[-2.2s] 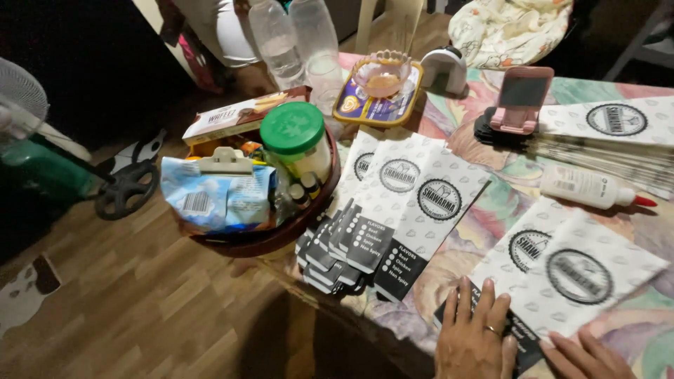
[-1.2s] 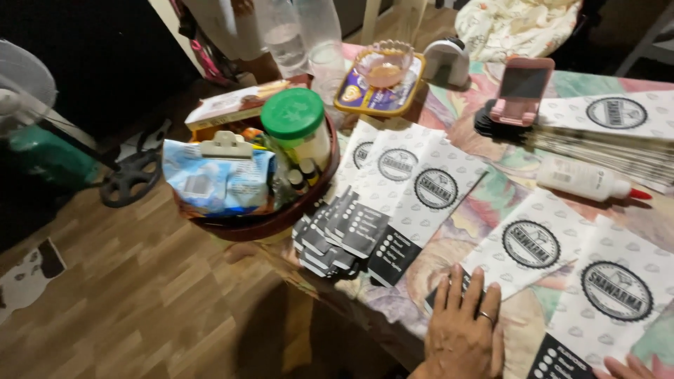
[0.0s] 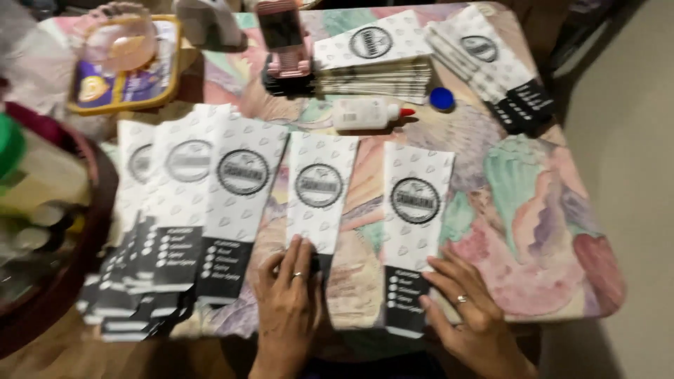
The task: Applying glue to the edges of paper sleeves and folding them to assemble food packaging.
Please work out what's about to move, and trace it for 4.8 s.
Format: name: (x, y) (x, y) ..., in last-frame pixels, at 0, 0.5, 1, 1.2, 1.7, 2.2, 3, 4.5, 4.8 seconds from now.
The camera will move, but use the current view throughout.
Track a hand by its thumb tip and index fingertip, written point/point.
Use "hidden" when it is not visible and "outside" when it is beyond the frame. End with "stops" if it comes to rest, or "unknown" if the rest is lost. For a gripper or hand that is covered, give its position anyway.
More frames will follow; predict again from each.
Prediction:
white and black shawarma paper sleeve: (412, 232) (409, 229) (423, 219) (422, 219) (418, 220) (428, 216) (501, 217) (536, 214) (560, 217)
white and black shawarma paper sleeve: (315, 215) (312, 218) (312, 218) (312, 218) (312, 218) (314, 214) (372, 223) (464, 217) (498, 218)
left hand: (320, 272)/(304, 239) (422, 335)/(418, 322) (418, 322)/(418, 314) (421, 314)/(416, 310) (406, 314)/(416, 299) (339, 304)/(349, 275) (378, 329)/(380, 312) (456, 336)/(483, 279) (505, 329)/(525, 280)
right hand: (423, 296)/(423, 271) (427, 334)/(430, 314) (434, 326)/(439, 314) (435, 320)/(437, 313) (441, 313)/(436, 307) (437, 310)/(432, 291) (393, 334)/(393, 316) (550, 299)/(551, 277) (573, 297)/(575, 277)

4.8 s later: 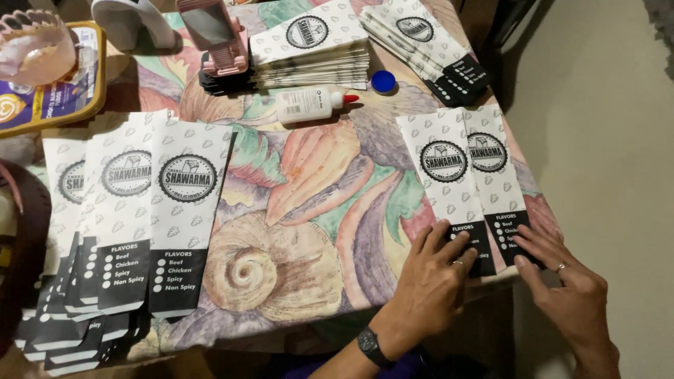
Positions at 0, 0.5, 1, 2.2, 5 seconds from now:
white and black shawarma paper sleeve: (185, 215) (185, 215) (203, 211) (362, 210) (410, 197)
white and black shawarma paper sleeve: (125, 210) (125, 210) (137, 210) (266, 222) (266, 222)
left hand: (462, 297)/(474, 248) (478, 287)/(486, 250) (170, 286)/(162, 232) (375, 305)/(379, 297) (434, 280)/(431, 252)
right hand: (518, 258)/(517, 239) (533, 256)/(530, 239) (518, 228)/(519, 209) (394, 308)/(392, 295) (518, 260)/(521, 242)

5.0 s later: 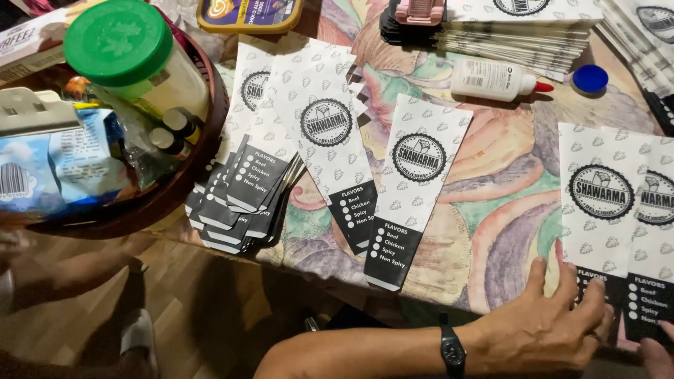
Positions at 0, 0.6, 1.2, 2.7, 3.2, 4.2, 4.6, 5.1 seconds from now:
white and black shawarma paper sleeve: (598, 232) (603, 229) (615, 228) stops
white and black shawarma paper sleeve: (409, 192) (413, 193) (503, 211) (503, 214) (544, 220) (554, 215) stops
white and black shawarma paper sleeve: (338, 158) (338, 158) (338, 158) (338, 158) (338, 158) (457, 189) (457, 193) (460, 195)
left hand: (597, 334)/(599, 301) (425, 258)/(436, 226) (520, 295)/(513, 267) (450, 328)/(494, 275) (502, 333)/(536, 283) (454, 264)/(468, 243) (426, 258)/(445, 233) (424, 269)/(424, 231)
right hand: (645, 341)/(658, 324) (615, 332)/(630, 314) (570, 326)/(578, 307) (560, 318)/(558, 306) (583, 328)/(595, 309) (525, 316)/(524, 294) (532, 320)/(533, 295) (465, 307)/(468, 284)

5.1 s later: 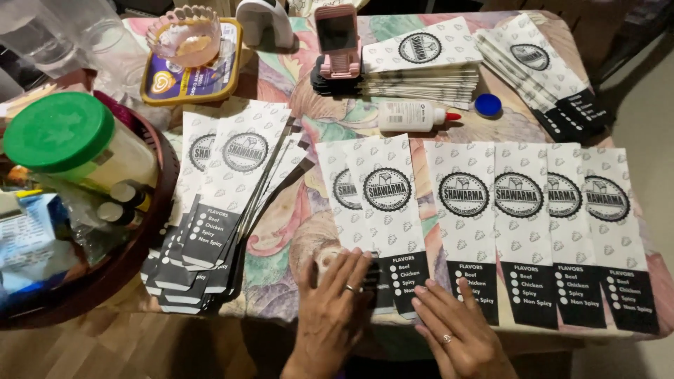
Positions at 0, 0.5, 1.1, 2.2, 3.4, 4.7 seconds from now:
white and black shawarma paper sleeve: (396, 222) (398, 225) (410, 225) (421, 227) (430, 229) (430, 229)
white and black shawarma paper sleeve: (354, 223) (325, 213) (325, 213) (325, 213) (372, 223) (381, 227)
left hand: (377, 297)/(369, 261) (410, 327)/(410, 312) (411, 311)/(406, 306) (415, 320)/(431, 292) (399, 300)/(396, 279) (383, 321)/(383, 301)
right hand: (417, 327)/(414, 304) (419, 332)/(419, 303) (422, 315)/(425, 315) (478, 321)/(479, 301) (428, 320)/(429, 305) (396, 326)/(395, 311)

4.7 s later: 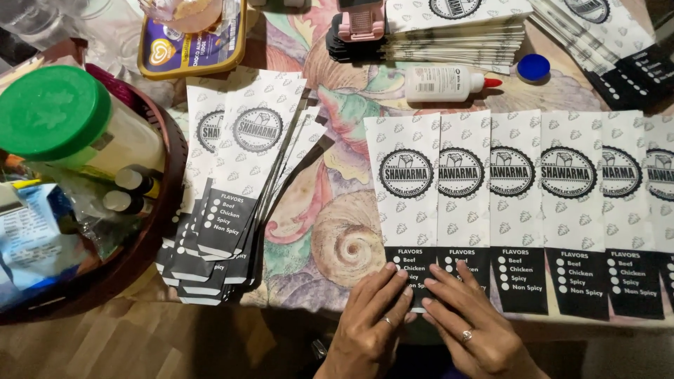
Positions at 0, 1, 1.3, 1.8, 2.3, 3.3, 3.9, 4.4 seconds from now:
white and black shawarma paper sleeve: (243, 163) (243, 163) (243, 163) (243, 163) (243, 163) (366, 208) (365, 212) (362, 212)
left hand: (411, 312)/(412, 291) (410, 299)/(403, 294) (384, 319)/(405, 286) (414, 312)/(418, 281) (309, 266)/(313, 239) (367, 284)/(368, 260) (371, 299)/(364, 283) (357, 315)/(360, 303)
right hand: (426, 318)/(424, 302) (421, 303)/(423, 298) (441, 308)/(427, 301) (456, 296)/(461, 282) (431, 301)/(434, 290) (413, 307)/(414, 292) (405, 313)/(405, 296) (372, 314)/(377, 307)

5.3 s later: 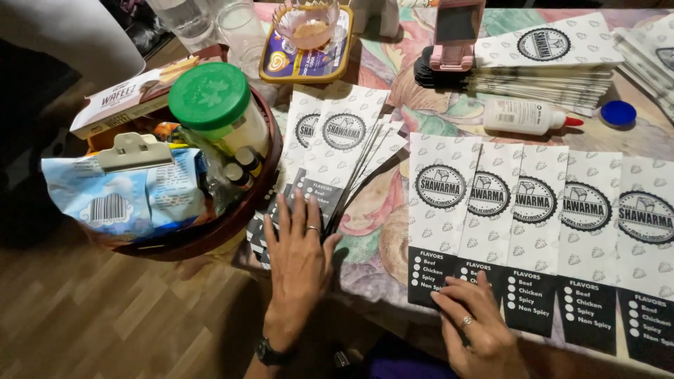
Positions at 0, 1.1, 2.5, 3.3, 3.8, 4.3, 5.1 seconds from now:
white and black shawarma paper sleeve: (330, 161) (389, 214) stops
white and black shawarma paper sleeve: hidden (325, 157) (325, 157) (329, 162) (360, 201) (356, 204) (352, 204)
left hand: (339, 234)/(311, 195) (388, 307)/(389, 271) (349, 242)/(340, 217) (319, 207)/(318, 198) (388, 268)/(362, 239) (356, 267)/(358, 244) (328, 291)/(335, 278)
right hand: (443, 309)/(435, 295) (421, 315)/(415, 298) (395, 299)/(395, 296) (394, 297)/(396, 295) (395, 300)/(392, 283) (394, 300)/(388, 287) (345, 297)/(349, 287)

